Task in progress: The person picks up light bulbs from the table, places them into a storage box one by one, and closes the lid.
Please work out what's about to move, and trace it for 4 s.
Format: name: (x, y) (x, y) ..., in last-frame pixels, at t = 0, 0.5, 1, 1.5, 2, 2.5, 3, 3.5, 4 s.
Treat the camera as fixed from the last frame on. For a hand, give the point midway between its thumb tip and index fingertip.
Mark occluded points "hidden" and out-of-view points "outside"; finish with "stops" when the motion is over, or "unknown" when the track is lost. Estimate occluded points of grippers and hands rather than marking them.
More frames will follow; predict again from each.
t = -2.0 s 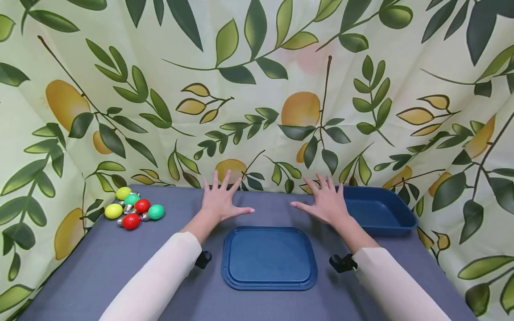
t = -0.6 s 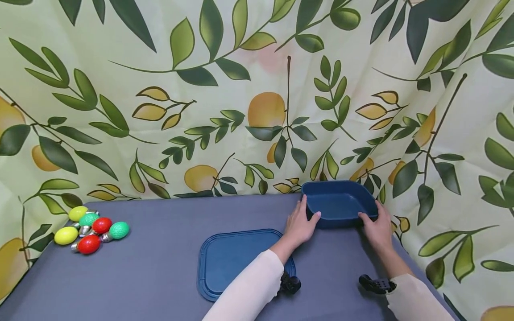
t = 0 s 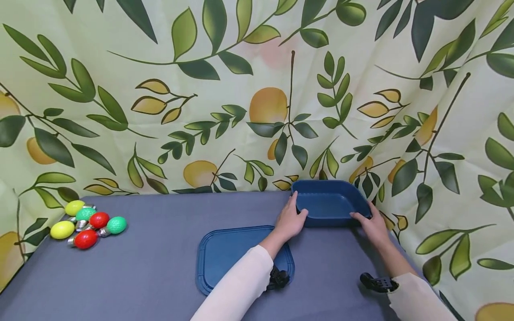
blue storage box: (329, 203) (303, 200) (278, 200) (254, 201) (247, 202) (245, 201) (239, 199) stops
left hand: (303, 200) (274, 197) (247, 198) (221, 200) (216, 211) (215, 214) (210, 212) (205, 203) (205, 202)
right hand: (366, 207) (336, 203) (310, 203) (290, 203) (282, 210) (279, 212) (273, 209) (277, 201) (275, 197)

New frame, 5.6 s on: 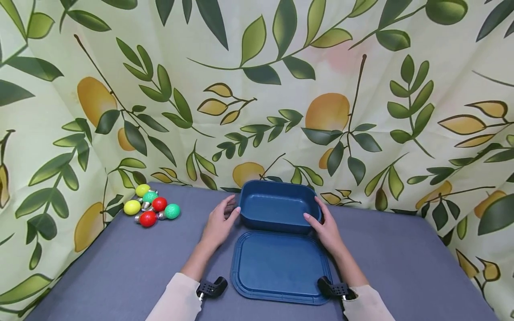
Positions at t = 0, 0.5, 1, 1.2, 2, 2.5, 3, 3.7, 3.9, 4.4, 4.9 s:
green light bulb: (171, 211) (176, 210) (180, 209) (182, 209) (191, 209) (198, 207) (216, 195) (243, 188) (249, 189) (255, 192) (262, 199)
left hand: (238, 203) (196, 197) (185, 202) (186, 203) (196, 206) (202, 204) (222, 193) (250, 182) (258, 185) (262, 190) (269, 200)

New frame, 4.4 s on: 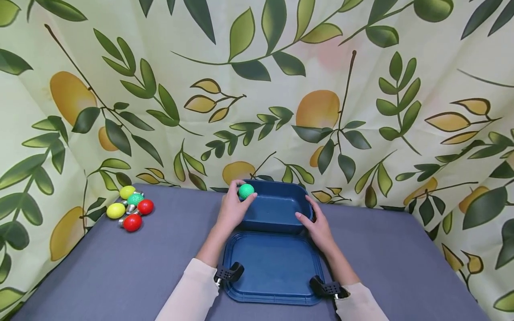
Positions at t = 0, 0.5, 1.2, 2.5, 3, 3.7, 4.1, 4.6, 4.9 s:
green light bulb: (246, 192) (253, 199) (254, 204) (260, 202) stops
left hand: (253, 189) (260, 200) (260, 205) (266, 203) (271, 202) (260, 189) (241, 194) (191, 212) (170, 211)

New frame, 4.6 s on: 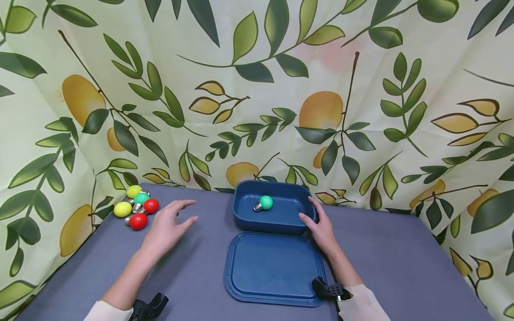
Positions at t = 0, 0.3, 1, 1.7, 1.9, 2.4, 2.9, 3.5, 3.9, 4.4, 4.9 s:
red light bulb: (137, 221) (137, 221) (137, 221) (139, 220) (140, 221) (150, 223) (172, 224) (183, 227) (190, 227) (205, 221) (219, 211)
left hand: (195, 211) (175, 210) (155, 214) (143, 219) (143, 220) (154, 223) (176, 223) (188, 227) (195, 228) (211, 222) (225, 212)

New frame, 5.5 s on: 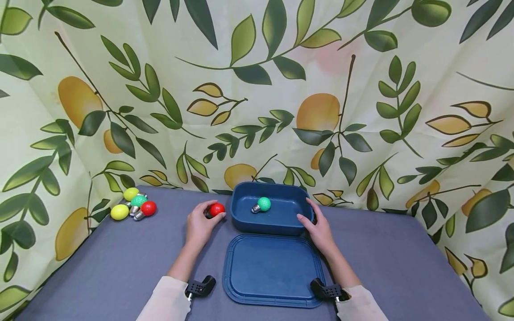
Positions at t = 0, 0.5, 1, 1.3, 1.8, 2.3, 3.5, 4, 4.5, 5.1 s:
red light bulb: (216, 210) (218, 199) (229, 199) (234, 201) (237, 203) (243, 196) (249, 199) (250, 200) stops
left hand: (222, 209) (221, 194) (236, 196) (240, 200) (243, 202) (249, 196) stops

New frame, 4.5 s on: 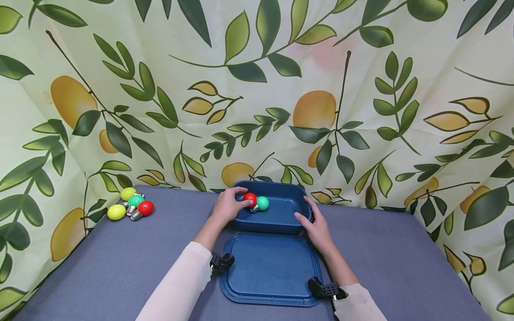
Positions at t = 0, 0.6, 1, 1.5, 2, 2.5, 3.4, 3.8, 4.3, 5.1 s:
red light bulb: (249, 200) (249, 202) (247, 213) stops
red light bulb: (145, 209) (145, 209) (145, 209) (145, 209) (145, 209) (145, 209) (153, 211) (158, 213) (163, 216) (167, 216)
left hand: (252, 196) (250, 196) (247, 193) (227, 193) (188, 195) (163, 202) (155, 209) (165, 210) (170, 210) (173, 209)

